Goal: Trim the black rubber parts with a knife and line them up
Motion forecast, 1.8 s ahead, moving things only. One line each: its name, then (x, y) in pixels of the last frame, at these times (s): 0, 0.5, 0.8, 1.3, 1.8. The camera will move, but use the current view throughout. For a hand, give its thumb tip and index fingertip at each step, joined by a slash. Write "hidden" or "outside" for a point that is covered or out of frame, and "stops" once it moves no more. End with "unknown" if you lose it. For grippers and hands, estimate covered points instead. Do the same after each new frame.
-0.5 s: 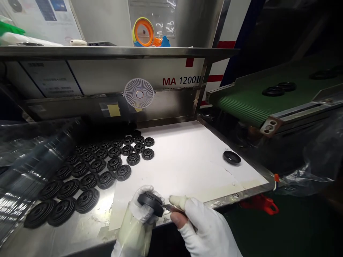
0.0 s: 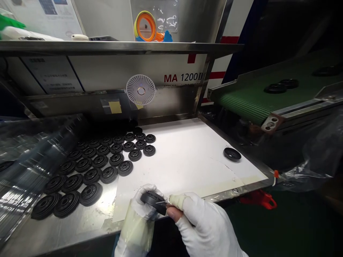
round black rubber part: (154, 202) (158, 193) (160, 188) (160, 188) (158, 194)
metal trimming knife: (169, 205) (171, 208) (218, 171) (213, 170) (209, 169)
right hand: (176, 211)/(172, 211) (176, 212)/(172, 206) (216, 172)/(214, 171) unknown

